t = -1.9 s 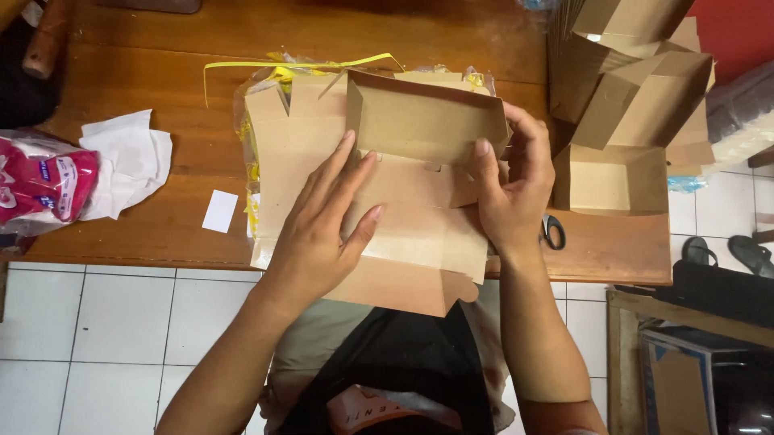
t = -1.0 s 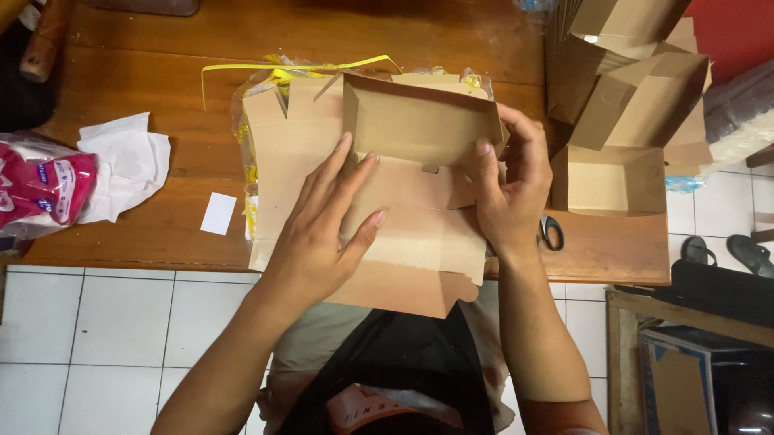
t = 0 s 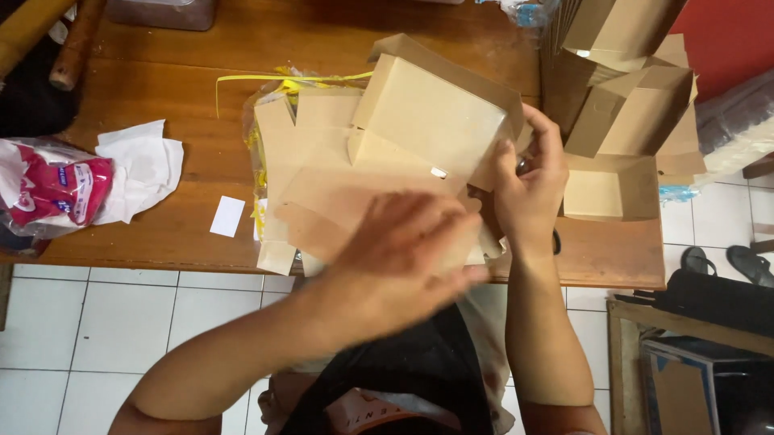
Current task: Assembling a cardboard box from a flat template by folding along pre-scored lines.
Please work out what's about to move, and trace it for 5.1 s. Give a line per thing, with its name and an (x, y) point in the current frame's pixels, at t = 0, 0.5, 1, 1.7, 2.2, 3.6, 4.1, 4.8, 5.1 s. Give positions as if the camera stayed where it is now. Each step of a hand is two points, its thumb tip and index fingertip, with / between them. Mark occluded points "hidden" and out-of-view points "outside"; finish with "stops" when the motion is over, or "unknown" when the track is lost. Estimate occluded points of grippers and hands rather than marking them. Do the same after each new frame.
brown cardboard box template: (409, 175) (415, 179) (416, 160) (436, 149) (373, 157) (374, 164) (374, 154) (339, 185) (327, 193)
left hand: (481, 276)/(474, 220) (410, 240)/(391, 203) (394, 248)/(400, 225) (421, 234)/(411, 242) (404, 220)/(402, 215) (392, 218)/(394, 211) (384, 210)/(389, 201) (396, 212)/(395, 173) (402, 201)/(400, 165)
right hand: (510, 143)/(520, 110) (504, 154)/(528, 151) (490, 215)/(493, 214) (456, 210)/(472, 181) (413, 233)/(400, 223) (417, 226)/(409, 224) (408, 214)/(401, 208) (418, 207)/(415, 177) (427, 232)/(416, 203)

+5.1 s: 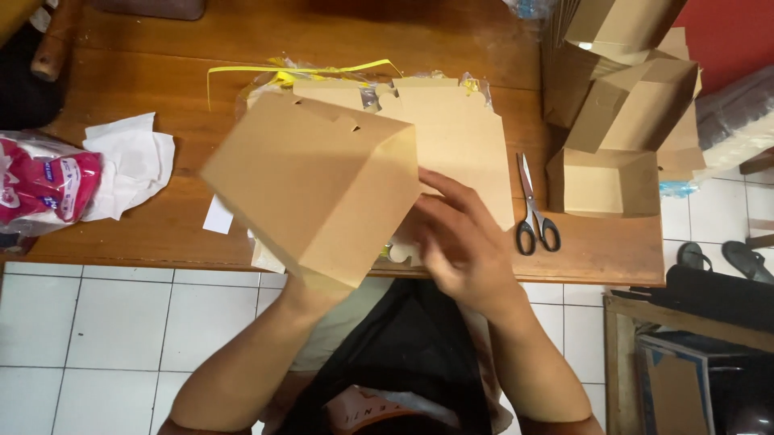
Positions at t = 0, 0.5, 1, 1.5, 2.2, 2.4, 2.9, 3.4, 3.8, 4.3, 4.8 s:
brown cardboard box template: (324, 187) (360, 161) (358, 153) (364, 152) (376, 171) (349, 173) (408, 162) (393, 158) (389, 177) (378, 211) (383, 203)
left hand: (401, 196)/(399, 159) (389, 229)/(402, 212) (415, 212)/(402, 180) (422, 210)/(411, 176) (418, 245)/(404, 214) (418, 235)/(408, 203) (450, 231)/(440, 206) (418, 226)/(419, 219) (445, 233)/(456, 242) (458, 267)/(448, 259) (447, 253)/(444, 249)
right hand: (427, 229)/(416, 198) (437, 228)/(451, 220) (436, 201)/(456, 208) (454, 199)/(465, 200) (456, 201)/(463, 193) (430, 211)/(426, 205) (472, 235)/(487, 227) (476, 242)/(473, 220) (509, 239)/(497, 231) (466, 247)/(472, 250) (485, 246)/(492, 235)

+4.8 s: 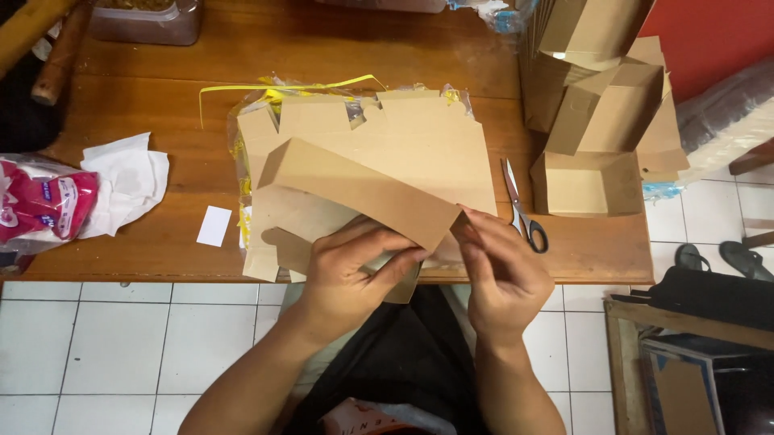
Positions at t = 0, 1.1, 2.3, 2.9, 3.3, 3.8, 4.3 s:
brown cardboard box template: (363, 205) (358, 206) (358, 206) (363, 215) (364, 225) (359, 222) (375, 223)
left hand: (425, 251)/(421, 247) (429, 239)/(426, 241) (434, 239)/(426, 230) (441, 248)/(441, 220) (445, 256)/(439, 222) (435, 247)/(435, 213) (432, 245)/(448, 214)
right hand: (464, 244)/(470, 233) (445, 241)/(449, 239) (450, 243)/(456, 235) (475, 238)/(476, 237) (479, 242)/(469, 240) (463, 245)/(464, 241) (455, 238)/(481, 229)

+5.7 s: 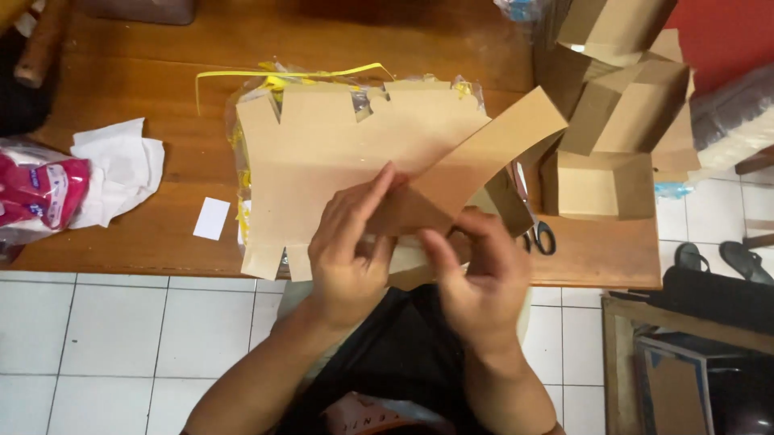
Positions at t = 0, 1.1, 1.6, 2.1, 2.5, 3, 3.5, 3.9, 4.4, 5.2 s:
brown cardboard box template: (466, 181) (447, 168) (447, 161) (445, 175) (428, 165) (465, 208) (447, 177) (459, 186) (438, 194) (393, 186)
left hand: (401, 206)/(389, 166) (425, 265)/(432, 236) (414, 252)/(427, 231) (394, 257)/(409, 240) (390, 234)/(396, 224) (384, 242)/(385, 235) (387, 237)/(385, 222) (382, 237)/(377, 227) (406, 251)/(398, 210) (297, 184)/(271, 132)
right hand: (427, 237)/(447, 217) (463, 233)/(476, 226) (460, 230)/(475, 218) (441, 244)/(447, 240) (434, 228)/(433, 217) (444, 239)/(445, 230) (421, 220)/(418, 218) (423, 223)/(428, 227) (411, 237)/(413, 239) (353, 271)/(355, 273)

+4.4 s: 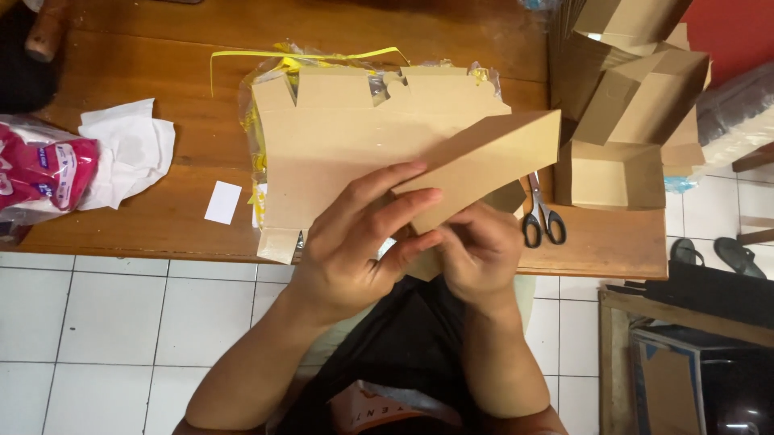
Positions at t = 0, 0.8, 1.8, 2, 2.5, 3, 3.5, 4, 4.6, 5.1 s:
brown cardboard box template: (466, 179) (419, 171) (414, 131) (425, 141) (417, 154) (422, 138) (423, 143) (418, 144) (411, 150) (444, 107)
left hand: (436, 235)/(431, 192) (319, 169)/(300, 113) (381, 223)/(379, 217) (371, 190)/(381, 211) (446, 183)/(408, 193) (461, 140)/(439, 132) (458, 142)/(427, 169) (459, 153)/(450, 181) (459, 165)/(405, 169) (438, 159)/(421, 157)
right hand: (434, 223)/(434, 226) (378, 255)/(380, 258) (422, 233)/(431, 227) (432, 244)/(445, 228) (472, 197)/(537, 177) (471, 166)/(474, 156) (485, 179)/(479, 160) (461, 190)/(465, 175) (466, 178)/(493, 157) (434, 196)/(497, 147)

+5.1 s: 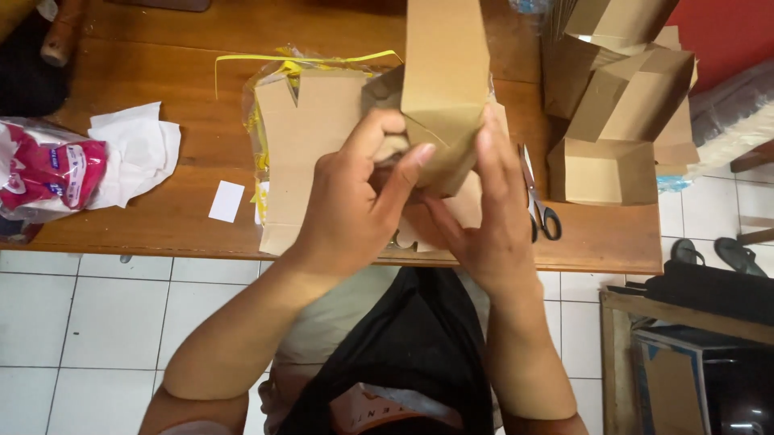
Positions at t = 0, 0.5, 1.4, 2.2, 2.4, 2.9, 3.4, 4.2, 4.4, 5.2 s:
brown cardboard box template: (433, 103) (409, 137) (416, 133) (419, 136) (413, 140) (415, 146) (411, 201) (406, 255) (426, 271) (434, 179)
left hand: (427, 150)/(412, 149) (420, 189)/(411, 176) (432, 209)/(432, 194) (435, 213)/(430, 202) (439, 220)/(439, 205) (430, 219)/(433, 207) (362, 240)/(381, 228) (380, 255)/(361, 207) (392, 272)/(400, 227) (329, 207)/(415, 140)
right hand: (427, 189)/(484, 139) (462, 231)/(464, 192) (460, 200)/(483, 196) (462, 195)/(487, 203) (464, 207)/(476, 203) (459, 215)/(466, 212) (461, 231)/(490, 151) (493, 329)/(503, 263) (443, 286)/(488, 217) (536, 200)/(469, 150)

